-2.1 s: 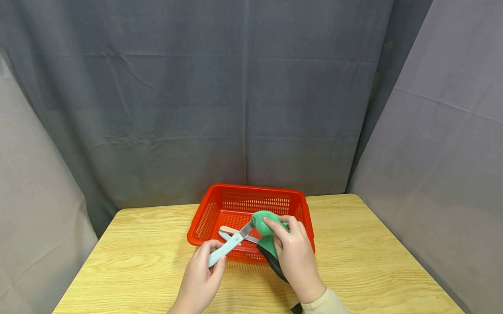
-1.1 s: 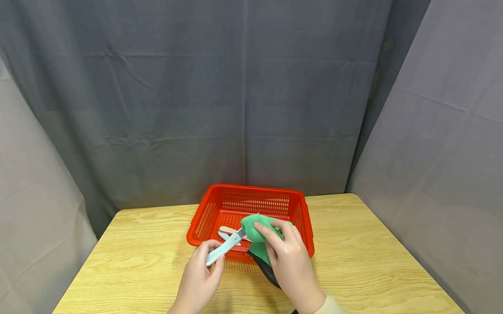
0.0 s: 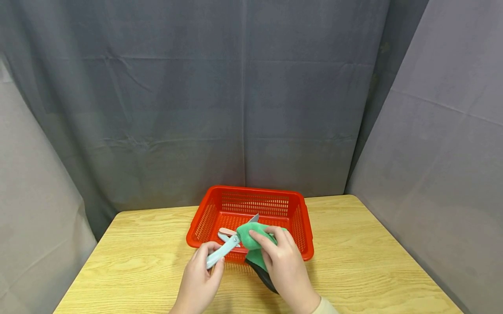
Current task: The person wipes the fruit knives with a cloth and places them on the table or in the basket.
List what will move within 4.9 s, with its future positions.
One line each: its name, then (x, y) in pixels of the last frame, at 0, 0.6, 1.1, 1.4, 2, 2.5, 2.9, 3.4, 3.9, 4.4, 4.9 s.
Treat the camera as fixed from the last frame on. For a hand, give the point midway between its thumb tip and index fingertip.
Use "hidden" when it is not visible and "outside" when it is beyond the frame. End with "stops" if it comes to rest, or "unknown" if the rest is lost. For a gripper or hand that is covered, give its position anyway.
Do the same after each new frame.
green and black cloth: (257, 248) (266, 242) (270, 240) (268, 240) stops
right hand: (263, 238) (273, 229) (277, 227) (276, 228) (275, 229) (276, 229) (276, 228) (276, 229) (277, 228) (276, 229) (273, 230)

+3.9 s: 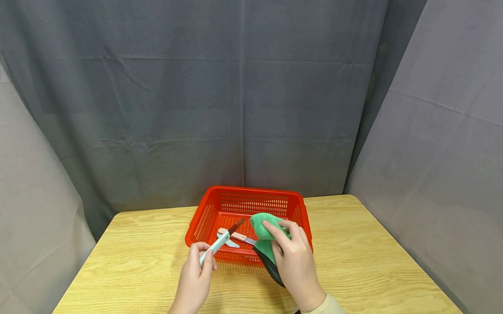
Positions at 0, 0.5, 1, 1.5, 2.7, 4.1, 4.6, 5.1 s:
green and black cloth: (267, 241) (266, 241) (265, 242) (255, 247) (262, 245) (257, 246) (253, 248) (258, 244)
right hand: (276, 229) (275, 229) (271, 230) (261, 238) (266, 234) (264, 235) (258, 238) (265, 232)

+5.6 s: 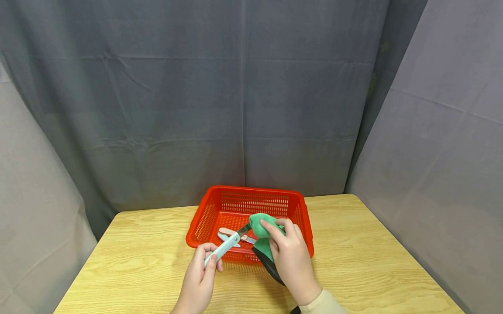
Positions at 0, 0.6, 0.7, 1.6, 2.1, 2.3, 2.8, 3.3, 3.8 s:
light blue fruit knife: (230, 241) (228, 238) (228, 239) (238, 235) (246, 234) (247, 234) (246, 241) hidden hidden
green and black cloth: (266, 241) (277, 238) (279, 237) (283, 240) (284, 239) (284, 238) (285, 239) (287, 239) hidden
left hand: (227, 250) (225, 248) (225, 248) (237, 239) (246, 236) (247, 237) (243, 238) (240, 234) unknown
right hand: (273, 228) (285, 224) (287, 224) (291, 226) (292, 225) stops

